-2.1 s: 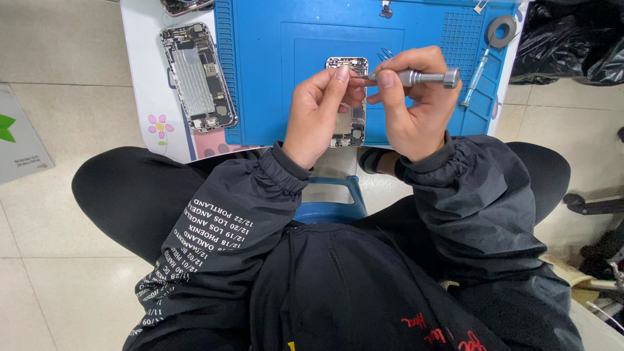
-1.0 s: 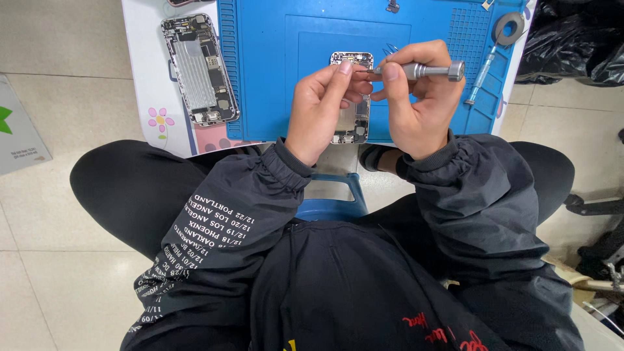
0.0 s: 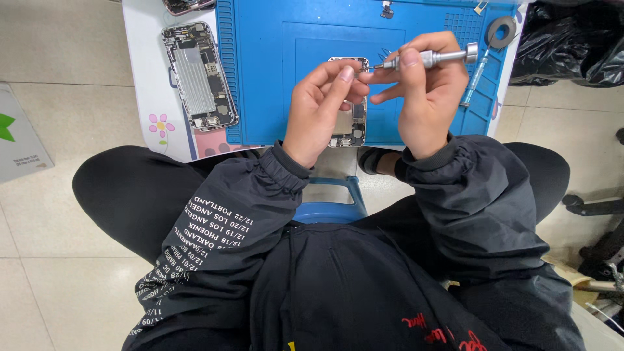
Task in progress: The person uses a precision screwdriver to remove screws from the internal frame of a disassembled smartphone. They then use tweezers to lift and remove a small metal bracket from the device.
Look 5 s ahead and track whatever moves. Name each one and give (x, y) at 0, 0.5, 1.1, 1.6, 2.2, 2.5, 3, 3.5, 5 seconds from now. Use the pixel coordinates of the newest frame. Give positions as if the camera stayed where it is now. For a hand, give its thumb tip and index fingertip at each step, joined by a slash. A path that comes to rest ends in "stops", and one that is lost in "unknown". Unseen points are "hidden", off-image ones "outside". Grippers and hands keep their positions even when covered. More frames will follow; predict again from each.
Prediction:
silver precision screwdriver: (427, 59) (429, 54) (426, 56) (429, 56) (430, 58) (429, 57) (428, 56) (383, 42) (364, 50)
left hand: (350, 73)/(362, 69) (367, 84)/(367, 69) (367, 84)/(368, 77) (368, 83)/(368, 79) (366, 82)/(368, 78) (367, 82)/(368, 78) (367, 83)/(363, 69) (348, 111)/(334, 86) (345, 107)/(332, 77)
right hand: (407, 54)/(404, 54) (417, 50)/(409, 53) (413, 53)/(407, 55) (413, 51)/(409, 54) (410, 56)/(406, 56) (412, 57)/(407, 55) (413, 52)/(407, 54) (363, 41)/(365, 42) (342, 53)/(346, 51)

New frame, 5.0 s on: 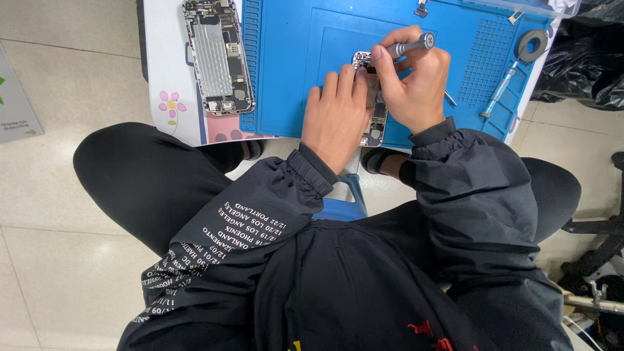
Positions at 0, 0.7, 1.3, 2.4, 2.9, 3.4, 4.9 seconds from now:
silver precision screwdriver: (399, 49) (392, 53) (388, 45) (383, 56) (383, 52) hidden (389, 47)
left hand: (366, 105)/(358, 73) (366, 105)/(359, 77) (369, 110)/(359, 78) (367, 81)/(360, 59) (363, 83)/(356, 60) (361, 87)/(354, 60) (360, 94)/(352, 48)
right hand: (376, 49)/(379, 47) (369, 54)/(374, 51) (363, 51)/(386, 21) (367, 42)/(375, 38) (364, 41)/(373, 29) (363, 38)/(376, 27) (378, 35)/(383, 25)

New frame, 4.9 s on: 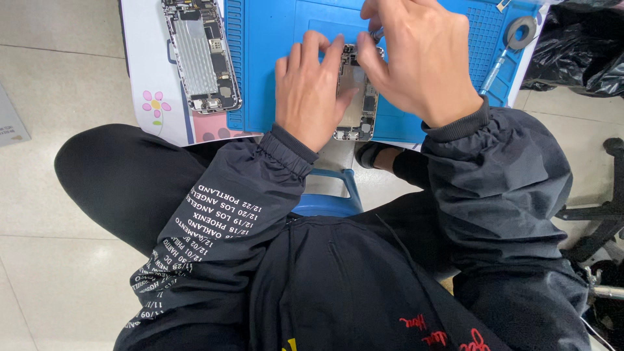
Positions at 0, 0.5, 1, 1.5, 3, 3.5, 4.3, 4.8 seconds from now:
silver precision screwdriver: (375, 37) (369, 46) (459, 30) (504, 37) (453, 41) (506, 52) (496, 57) (492, 51)
left hand: (350, 87)/(339, 39) (339, 88)/(338, 55) (345, 89)/(345, 53) (346, 86)/(349, 53) (369, 91)/(372, 55) (369, 91)/(377, 50) (370, 93)/(375, 47) (378, 104)/(371, 53)
right hand: (364, 25)/(368, 14) (344, 43)/(365, 25) (439, 20)/(464, 26) (501, 24)/(515, 3) (443, 40)/(454, 17) (499, 52)/(520, 38) (484, 51)/(517, 35) (413, 57)/(423, 49)

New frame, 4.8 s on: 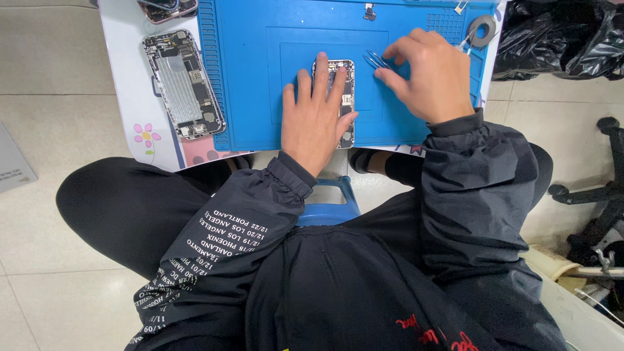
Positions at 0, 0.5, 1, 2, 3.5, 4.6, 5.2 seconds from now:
curved metal tweezers: (384, 66) (384, 61) (373, 62) (367, 64) (365, 63) (364, 52) (408, 53)
right hand: (380, 66)/(388, 57) (365, 56)/(358, 47) (360, 58)/(351, 45) (355, 62)/(347, 53) (352, 59)/(347, 53) (350, 56)/(346, 52) (397, 52)/(399, 42)

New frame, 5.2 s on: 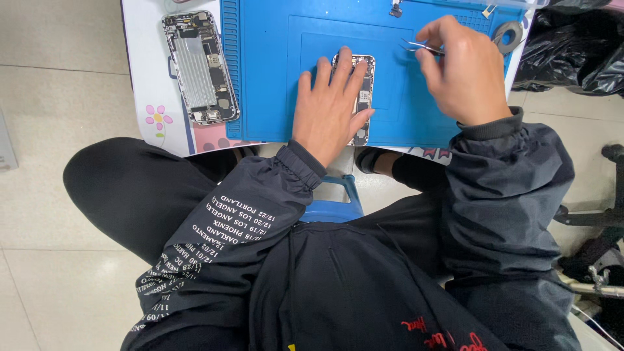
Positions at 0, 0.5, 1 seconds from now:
curved metal tweezers: (435, 52) (430, 41) (416, 16)
right hand: (421, 50)/(424, 40) (431, 37)/(436, 37) outside

